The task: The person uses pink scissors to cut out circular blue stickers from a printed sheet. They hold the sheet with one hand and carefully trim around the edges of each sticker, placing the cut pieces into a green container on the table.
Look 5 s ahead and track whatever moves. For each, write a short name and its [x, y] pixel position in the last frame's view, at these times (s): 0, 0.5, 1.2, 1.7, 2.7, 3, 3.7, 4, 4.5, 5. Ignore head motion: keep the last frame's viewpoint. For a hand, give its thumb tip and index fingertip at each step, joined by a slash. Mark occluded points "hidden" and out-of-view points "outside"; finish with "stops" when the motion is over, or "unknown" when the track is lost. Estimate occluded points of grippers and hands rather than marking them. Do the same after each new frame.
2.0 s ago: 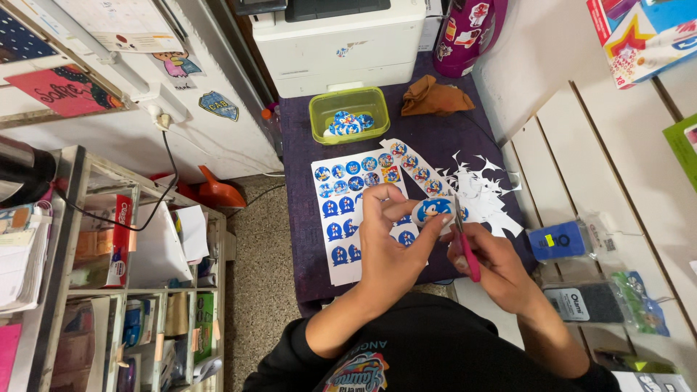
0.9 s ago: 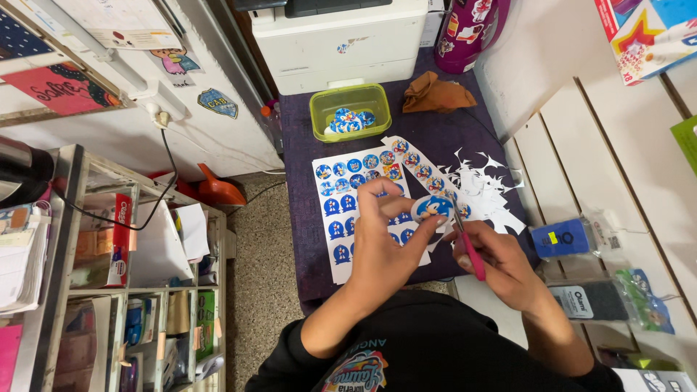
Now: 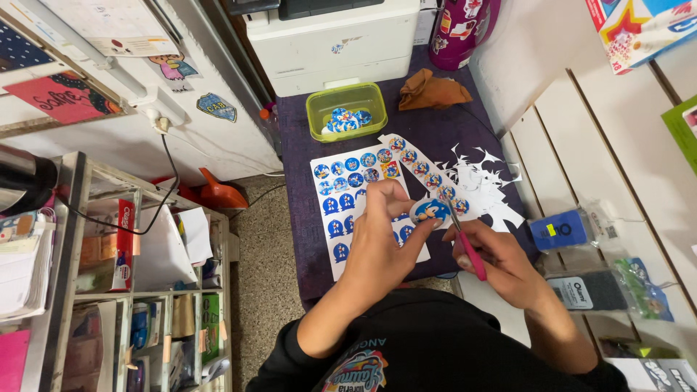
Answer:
pink scissors: [463, 238] [470, 238] [454, 200] [462, 208] [462, 195] [470, 195] [447, 245] stops
round blue sticker: [430, 213] [441, 210] [423, 173] hidden hidden hidden hidden hidden hidden hidden
blue sticker on white paper rectangle: hidden hidden hidden [365, 208] [412, 202] [431, 208] [410, 215] [410, 218] [410, 220] [413, 226]
left hand: [434, 223]/[403, 201] [439, 222]/[419, 201] [422, 181]/[403, 163] [357, 146]/[343, 142] [405, 215]/[405, 220] [415, 222]/[389, 202] [419, 219]/[415, 209] [421, 224]/[417, 213] [419, 228]/[413, 216] [423, 227]/[413, 250]
right hand: [460, 257]/[447, 240] [466, 256]/[453, 240] [445, 202]/[441, 196] [456, 211]/[453, 210] [452, 209]/[446, 202] [446, 208]/[456, 189] [443, 267]/[429, 261] [444, 266]/[430, 260] [442, 265]/[427, 256] [449, 266]/[434, 252]

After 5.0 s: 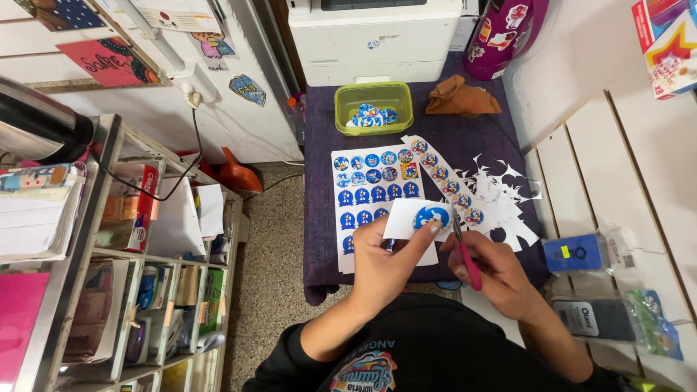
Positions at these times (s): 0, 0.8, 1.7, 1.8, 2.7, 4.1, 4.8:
pink scissors: [462, 247] [471, 250] [474, 254] [473, 254] [471, 252] [460, 241] [457, 239]
blue sticker on white paper rectangle: [429, 220] [440, 224] [443, 229] [441, 229] [441, 227] [433, 208] [430, 211]
left hand: [439, 223]/[426, 244] [447, 225]/[438, 239] [448, 232]/[442, 242] [446, 231]/[436, 245] [443, 227]/[424, 251] [434, 214]/[433, 225] [432, 214]/[426, 231]

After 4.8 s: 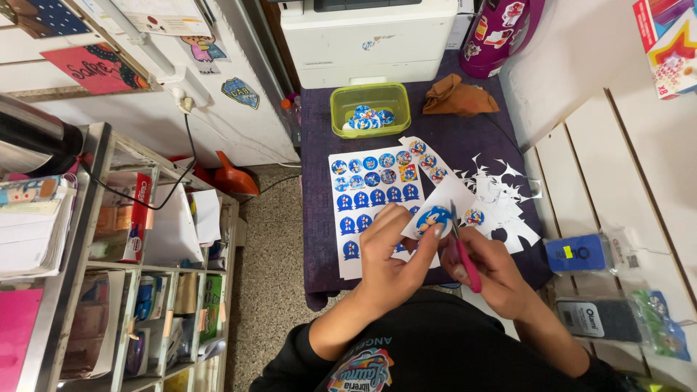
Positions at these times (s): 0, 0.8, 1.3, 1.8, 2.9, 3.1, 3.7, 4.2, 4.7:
blue sticker on white paper rectangle: [433, 220] [428, 220] [433, 223] [426, 223] [433, 225] [431, 226] [425, 228] [425, 233] [427, 240]
left hand: [435, 223]/[429, 242] [428, 222]/[420, 241] [436, 221]/[435, 232] [424, 219]/[421, 232] [430, 220]/[431, 234] [428, 220]/[430, 236] [422, 221]/[422, 240] [422, 223]/[419, 243] [428, 230]/[413, 254]
right hand: [454, 267]/[440, 255] [452, 266]/[436, 252] [452, 266]/[436, 254] [450, 268]/[436, 253] [453, 269]/[438, 256] [451, 270]/[438, 262] [446, 270]/[438, 268] [449, 273]/[442, 271] [453, 279]/[448, 275]

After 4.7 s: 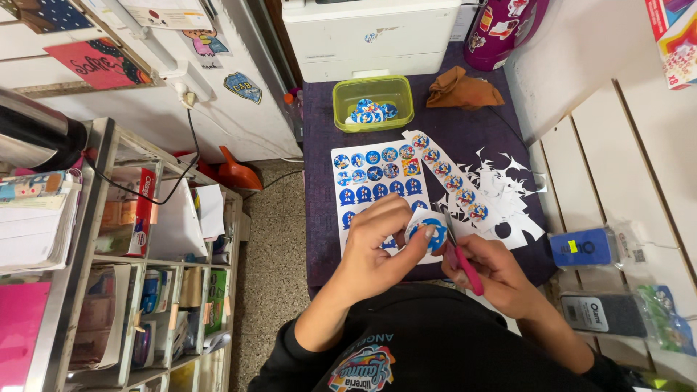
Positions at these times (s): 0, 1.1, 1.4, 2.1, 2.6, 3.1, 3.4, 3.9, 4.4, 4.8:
blue sticker on white paper rectangle: [428, 234] [431, 216] [410, 207] [412, 220] [422, 231] [426, 234] [422, 221] stops
left hand: [429, 223]/[414, 248] [434, 209]/[435, 221] [412, 198]/[403, 217] [413, 207]/[414, 225] [428, 219]/[423, 236] [433, 222]/[429, 237] [427, 210]/[432, 221] [435, 210]/[440, 220] [429, 209]/[433, 215] [431, 212]/[434, 218]
right hand: [455, 273]/[449, 269] [458, 264]/[451, 261] [461, 276]/[430, 244] [464, 280]/[432, 264] [460, 275]/[437, 262] [462, 271]/[442, 261] [459, 264]/[442, 255] [461, 264]/[444, 251] stops

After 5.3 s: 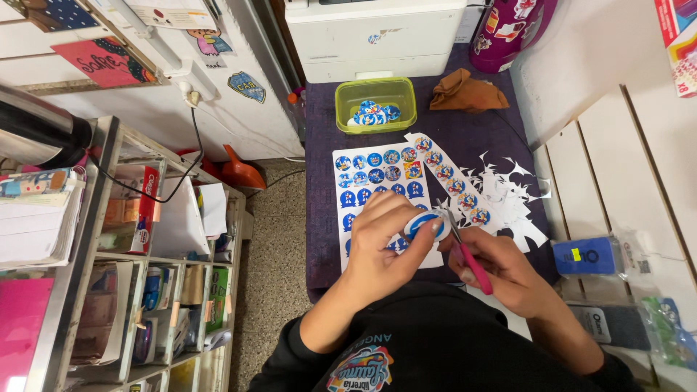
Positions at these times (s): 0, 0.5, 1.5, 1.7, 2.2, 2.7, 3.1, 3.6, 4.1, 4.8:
pink scissors: [463, 248] [460, 247] [484, 211] [486, 218] [490, 226] [466, 231] [476, 221] [441, 227] [419, 231] [443, 253]
blue sticker on white paper rectangle: [425, 225] [423, 223] [462, 182] [430, 161] hidden hidden hidden hidden hidden hidden
blue sticker on white paper square: hidden hidden hidden [387, 235] [387, 235] [380, 235] [420, 246] [399, 254] [398, 252] [400, 227]
left hand: [436, 219]/[437, 226] [433, 215]/[433, 227] [470, 182]/[471, 191] [437, 165]/[434, 169] [376, 167]/[364, 170] [383, 246]/[368, 232] [426, 262]/[428, 260] [404, 284]/[410, 276] [393, 260]/[388, 254] [400, 234]/[397, 247]
right hand: [460, 271]/[440, 251] [460, 271]/[440, 251] [478, 232]/[468, 218] [476, 224]/[474, 220] [482, 236]/[478, 229] [457, 241]/[453, 233] [465, 238]/[456, 229] [420, 255]/[424, 230] [432, 241]/[417, 223] [436, 287]/[442, 273]

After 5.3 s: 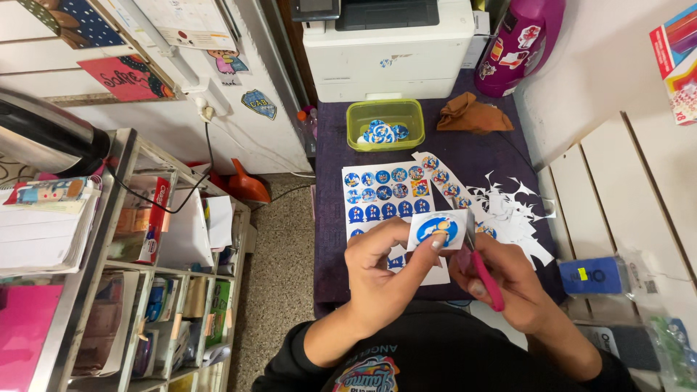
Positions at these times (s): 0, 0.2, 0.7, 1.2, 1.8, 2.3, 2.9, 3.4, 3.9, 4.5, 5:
blue sticker on white paper square: [438, 230] [441, 228] [435, 227] [435, 241] [433, 248] [430, 246] [426, 248] [426, 227] [425, 235] [434, 233] [431, 235]
left hand: [437, 237]/[434, 251] [441, 235]/[436, 250] [435, 236]/[432, 248] [445, 240]/[440, 255] [443, 250]/[423, 279] [440, 249]/[419, 274] [434, 252]/[410, 275] [432, 232]/[397, 263] [431, 236]/[391, 266] [439, 235]/[414, 263] [441, 231]/[412, 267]
right hand: [471, 284]/[462, 274] [470, 279]/[450, 260] [468, 280]/[467, 274] [468, 288]/[456, 270] [469, 294]/[468, 285] [468, 292]/[454, 272] [468, 291]/[451, 272] [462, 283]/[449, 265] [463, 282]/[451, 269] [467, 285]/[449, 265] [465, 285]/[446, 258]

